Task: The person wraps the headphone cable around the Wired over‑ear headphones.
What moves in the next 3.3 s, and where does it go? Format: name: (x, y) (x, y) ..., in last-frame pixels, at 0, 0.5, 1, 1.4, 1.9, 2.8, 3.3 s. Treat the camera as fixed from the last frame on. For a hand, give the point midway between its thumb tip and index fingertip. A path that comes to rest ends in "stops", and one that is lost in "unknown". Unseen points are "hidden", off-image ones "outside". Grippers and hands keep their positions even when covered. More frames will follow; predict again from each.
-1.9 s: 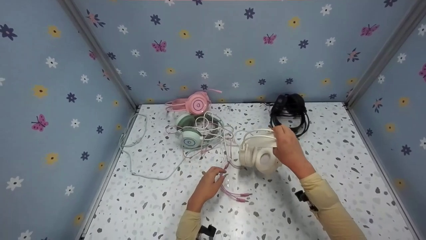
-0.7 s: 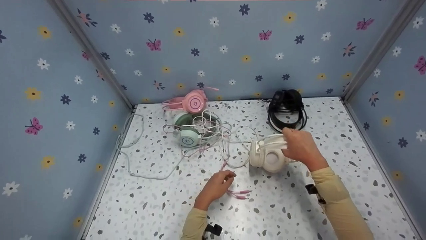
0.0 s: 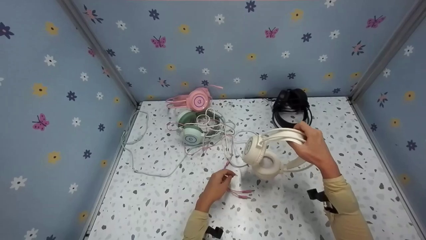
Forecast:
white wired over-ear headphones: (274, 154) (281, 141) (284, 145) (272, 141) (276, 135) (287, 140) (271, 167)
left hand: (228, 172) (229, 158) (237, 141) (256, 147) (256, 158) (251, 170) (250, 144)
right hand: (285, 134) (304, 132) (314, 137) (305, 138) (306, 136) (304, 136) (283, 150)

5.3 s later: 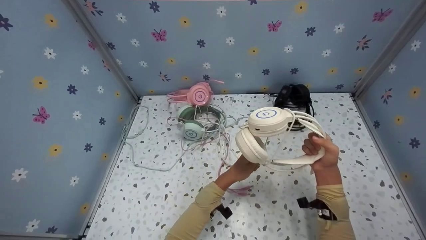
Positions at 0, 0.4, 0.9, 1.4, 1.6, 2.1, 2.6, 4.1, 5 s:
white wired over-ear headphones: (278, 137) (284, 133) (287, 133) (293, 134) (297, 138) (282, 152) (263, 168) (274, 148) (276, 141)
left hand: (253, 159) (253, 171) (239, 177) (224, 153) (221, 142) (220, 116) (225, 100) (242, 169) (256, 186)
right hand: (310, 136) (315, 136) (313, 133) (315, 134) (315, 135) (302, 141) (282, 153) (304, 146) (303, 142)

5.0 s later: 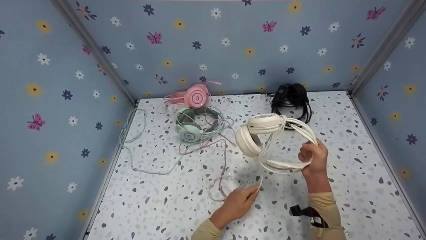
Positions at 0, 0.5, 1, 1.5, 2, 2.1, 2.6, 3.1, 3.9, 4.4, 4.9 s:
white wired over-ear headphones: (274, 142) (276, 145) (279, 147) (273, 156) (267, 170) (265, 174) (266, 175) (272, 150) (273, 136) (277, 137) (268, 153)
left hand: (255, 188) (244, 193) (224, 181) (222, 143) (227, 115) (222, 106) (223, 112) (238, 137) (244, 171) (242, 186) (232, 171)
right hand: (301, 143) (298, 143) (299, 143) (290, 148) (281, 154) (279, 155) (285, 154) (299, 138) (304, 136) (298, 137) (286, 144)

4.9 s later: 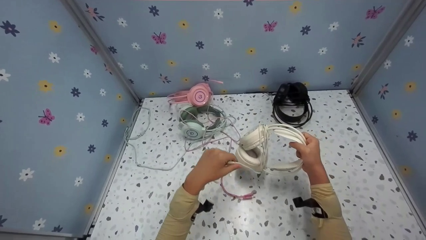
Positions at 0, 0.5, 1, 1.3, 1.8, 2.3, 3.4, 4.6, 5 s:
white wired over-ear headphones: (269, 148) (268, 149) (257, 165) (258, 168) (258, 167) (262, 160) (253, 153) (252, 102) (252, 92)
left hand: (233, 165) (227, 150) (239, 136) (240, 134) (240, 136) (245, 150) (237, 158) (237, 105) (237, 94)
right hand: (286, 140) (287, 141) (276, 148) (278, 149) (282, 147) (290, 146) (271, 155) (264, 166) (267, 168)

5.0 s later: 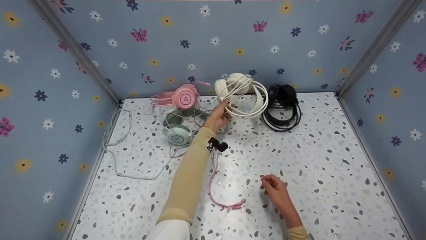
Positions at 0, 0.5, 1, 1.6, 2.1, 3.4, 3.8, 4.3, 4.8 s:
white wired over-ear headphones: (241, 95) (243, 105) (244, 111) stops
left hand: (225, 97) (227, 105) (229, 111) (228, 121) (214, 163) (195, 180) (165, 152) (164, 130) (176, 133)
right hand: (257, 177) (257, 178) (256, 180) (254, 181) (250, 183) (248, 189) stops

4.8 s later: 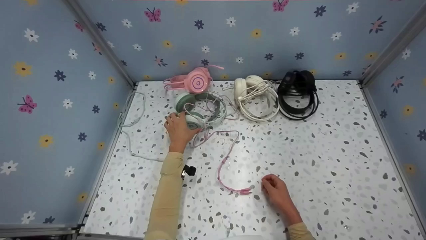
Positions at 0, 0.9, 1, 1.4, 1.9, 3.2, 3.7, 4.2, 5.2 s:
mint green wired over-ear headphones: (199, 110) (199, 111) (199, 111) (199, 112) (194, 115) (213, 172) (224, 174) (237, 167) (272, 140)
pink wired over-ear headphones: (192, 81) (192, 81) (192, 81) (192, 81) (190, 86) (187, 101) stops
left hand: (188, 116) (201, 120) (201, 119) (204, 118) (200, 119) (220, 152) (223, 166) (238, 152) (248, 158)
right hand: (258, 177) (259, 178) (258, 178) (258, 178) (258, 178) (228, 160) (240, 161) (256, 160) (302, 140)

